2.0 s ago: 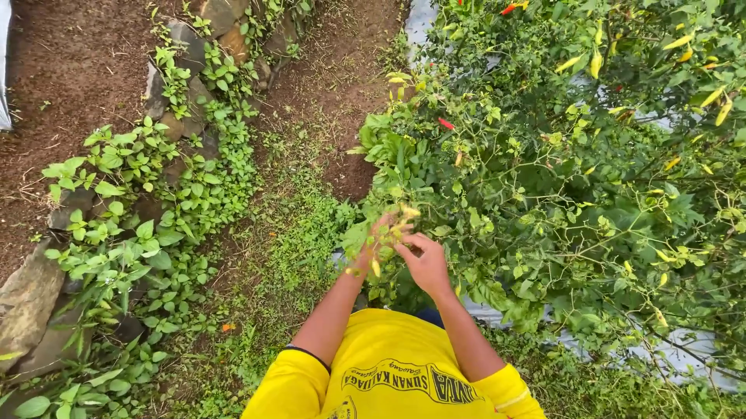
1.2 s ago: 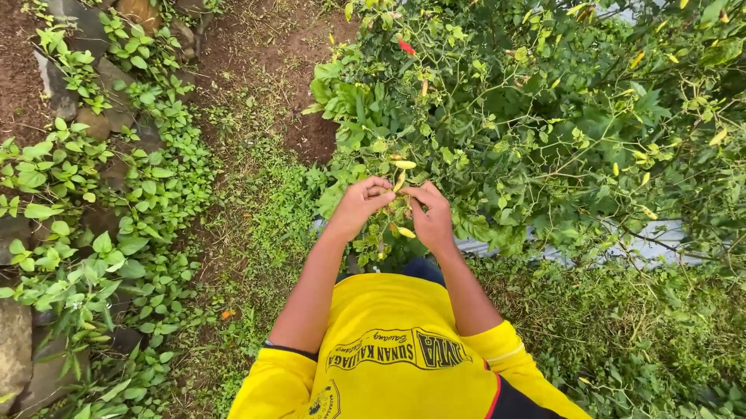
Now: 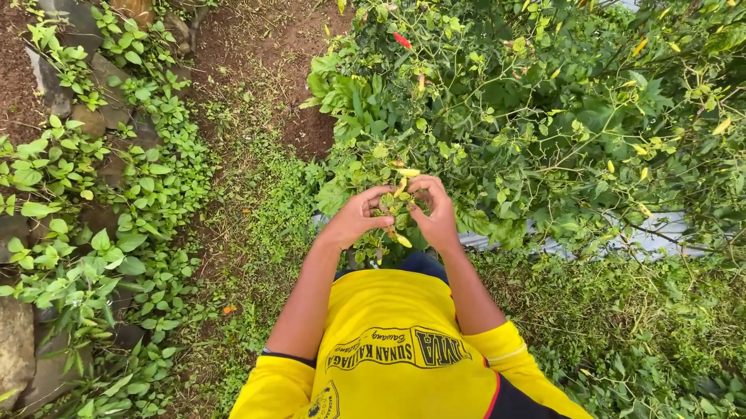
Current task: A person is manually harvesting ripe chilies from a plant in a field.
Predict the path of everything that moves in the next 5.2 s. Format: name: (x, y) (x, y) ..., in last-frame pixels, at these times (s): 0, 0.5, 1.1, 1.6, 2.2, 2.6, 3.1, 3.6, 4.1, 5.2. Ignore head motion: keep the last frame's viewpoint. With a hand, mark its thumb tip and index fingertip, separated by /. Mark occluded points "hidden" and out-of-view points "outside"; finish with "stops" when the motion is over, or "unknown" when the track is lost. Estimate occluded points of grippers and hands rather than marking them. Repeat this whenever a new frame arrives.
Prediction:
left hand: (390, 220)/(389, 188) (394, 220)/(394, 186) (394, 216)/(393, 182) (394, 215)/(393, 182) (396, 219)/(396, 186) (398, 222)/(398, 188) (398, 219)/(398, 184) (398, 216)/(400, 205) (400, 210)/(397, 199) (403, 207)/(399, 201)
right hand: (411, 201)/(409, 191) (408, 198)/(424, 202) (415, 201)/(415, 196) (407, 200)/(408, 191) (412, 200)/(414, 186) (399, 211)/(400, 206) (414, 203)/(409, 195) (407, 212)/(405, 211) (399, 207)/(397, 204) (395, 213)/(401, 208)

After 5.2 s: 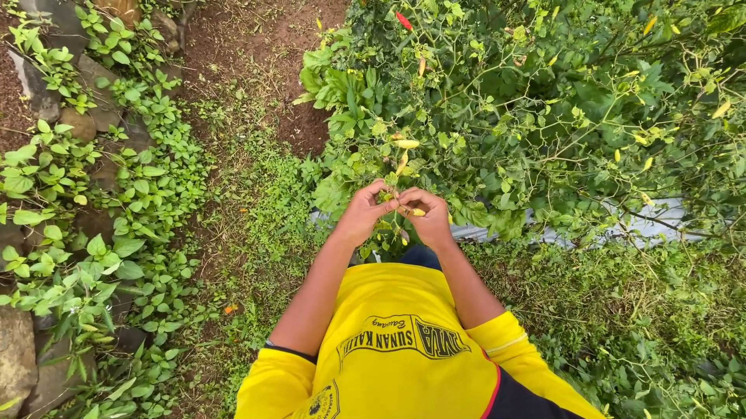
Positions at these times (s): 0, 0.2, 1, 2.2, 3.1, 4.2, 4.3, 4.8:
chili plant branch with pale yellow chilies: (394, 190) (392, 185) (392, 185) (409, 194) (439, 196) (462, 198) (461, 200) (456, 179)
left hand: (402, 201)/(398, 196) (400, 195)/(397, 191) (397, 190)/(396, 191) (417, 208)/(414, 204) (447, 218)/(449, 204) (467, 218)/(469, 210) (468, 219)/(469, 210) (477, 198)/(474, 188)
right hand: (394, 207)/(400, 203) (398, 210)/(400, 200) (403, 199)/(403, 198) (418, 207)/(421, 203) (480, 208)/(479, 205) (482, 221)/(477, 221) (479, 222)/(475, 222) (499, 215)/(497, 213)

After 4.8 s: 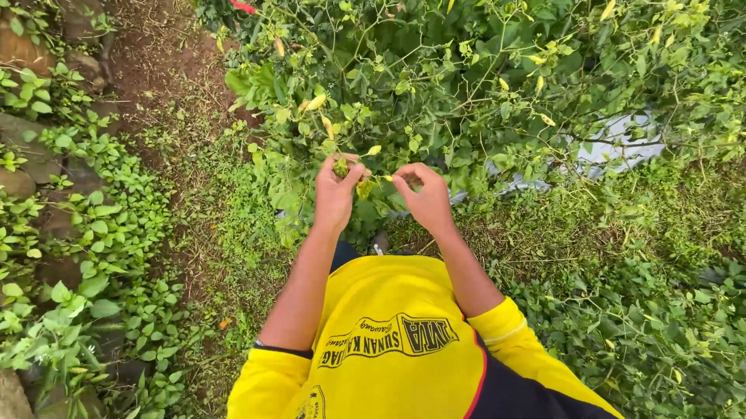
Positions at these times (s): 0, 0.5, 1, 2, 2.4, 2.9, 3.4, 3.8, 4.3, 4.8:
chili plant branch with pale yellow chilies: (339, 154) (353, 160) (351, 162) (331, 154) (343, 157) (342, 169) (343, 173) (342, 176) (337, 175) (357, 187)
left hand: (362, 168)/(358, 159) (372, 171)/(371, 167) (368, 167)/(366, 167) (347, 161)/(347, 161) (356, 165)/(354, 165) (356, 178)/(356, 176) (357, 183)/(358, 182) (356, 187)/(355, 186) (349, 188)/(348, 184) (364, 196)/(363, 195)
right hand: (394, 179)/(394, 178) (384, 190)/(382, 177) (382, 186)/(377, 178) (385, 192)/(385, 173) (377, 189)/(371, 181) (366, 199)/(357, 196) (362, 204)/(353, 207) (359, 208)/(353, 210) (365, 199)/(359, 204) (365, 191)/(366, 187)

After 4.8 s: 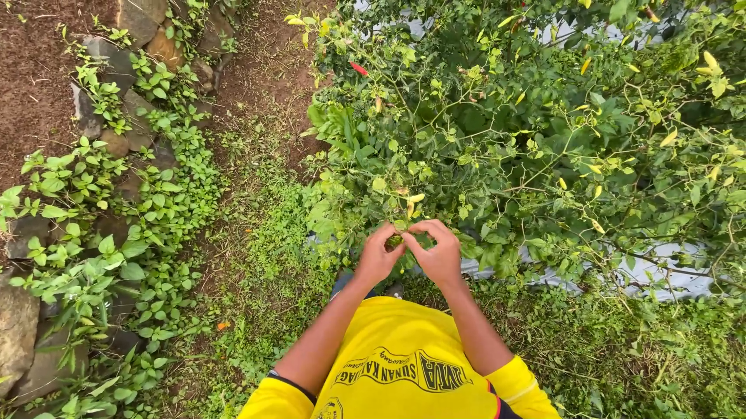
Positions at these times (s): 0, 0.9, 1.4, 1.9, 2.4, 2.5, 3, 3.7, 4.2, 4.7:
chili plant branch with pale yellow chilies: (402, 227) (408, 232) (409, 236) (403, 239) (403, 239) (403, 239) (402, 250) (401, 253) (411, 252) (404, 250)
left hand: (406, 238)/(405, 236) (412, 244)/(411, 236) (413, 250)/(412, 231) (411, 256)/(411, 232) (411, 255)/(412, 232) (411, 257)/(411, 235) (409, 269)/(411, 251) (404, 278)/(405, 266) (411, 278)/(412, 270) (407, 269)/(411, 263)
right hand: (409, 232)/(411, 229) (429, 232)/(425, 239) (418, 237)/(408, 234) (400, 244)/(399, 244) (405, 242)/(404, 241) (407, 243)/(405, 241) (423, 222)/(418, 219) (405, 226)/(403, 223) (419, 231)/(412, 227) (417, 234)/(412, 224)

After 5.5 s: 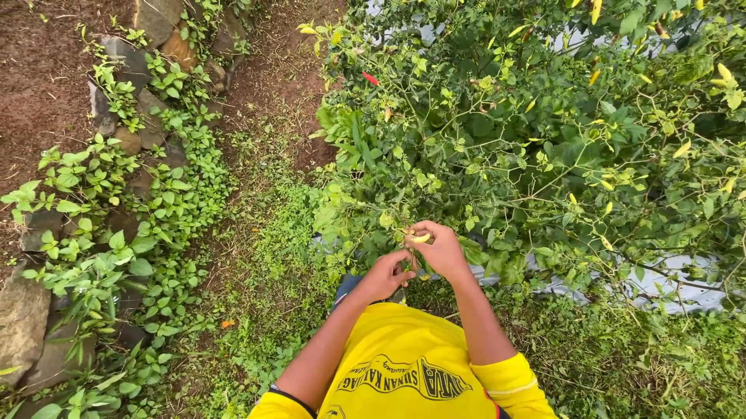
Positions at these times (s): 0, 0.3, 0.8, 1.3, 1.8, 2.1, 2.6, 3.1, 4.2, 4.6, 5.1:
left hand: (412, 273)/(413, 265) (413, 273)/(414, 264) (411, 271)/(412, 251) (409, 270)/(412, 255) (405, 269)/(407, 263) (405, 274)/(410, 261) (403, 275)/(406, 267) (402, 272)/(405, 263) (402, 267)/(404, 263) (397, 267)/(405, 265) (388, 246)/(390, 243)
right hand: (409, 238)/(408, 233) (409, 236)/(407, 236) (409, 238)/(411, 234) (418, 230)/(419, 227) (400, 247)/(405, 231) (398, 241)/(401, 234) (400, 239)/(398, 238) (408, 230)/(416, 222) (419, 231)/(419, 226) (406, 244)/(406, 239) (400, 255)/(400, 249)

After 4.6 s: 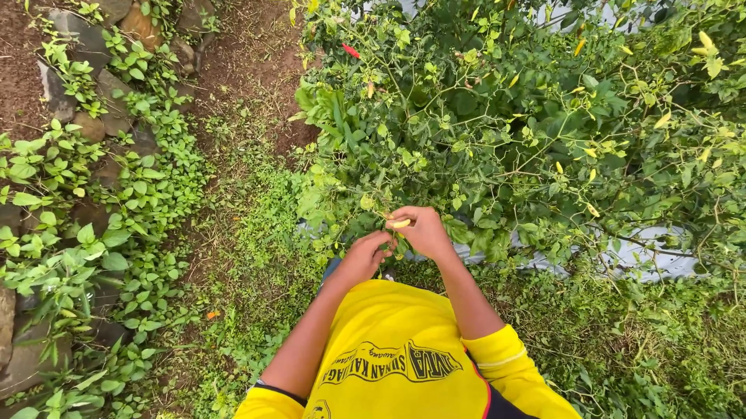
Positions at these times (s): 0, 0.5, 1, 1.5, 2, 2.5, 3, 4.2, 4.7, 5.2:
chili plant branch with pale yellow chilies: (393, 234) (382, 231) (389, 229) (392, 232) (392, 234) (388, 233) (389, 231) (384, 234) (380, 235) (377, 236)
left hand: (384, 248)/(392, 245) (373, 226)/(375, 223) (378, 224)/(380, 223) (385, 229)/(390, 229) (388, 234)/(391, 236) (387, 235)/(386, 237) (394, 238)/(392, 234) (387, 243)/(380, 232) (390, 252)/(381, 233) (384, 249)/(386, 225)
right hand: (391, 224)/(391, 218) (386, 235)/(386, 230) (391, 236)/(394, 235) (412, 230)/(406, 222) (396, 238)/(395, 232) (401, 226)/(400, 224) (397, 232)/(395, 229) (394, 235)/(387, 228) (389, 231)/(385, 232) (408, 213)/(405, 206)

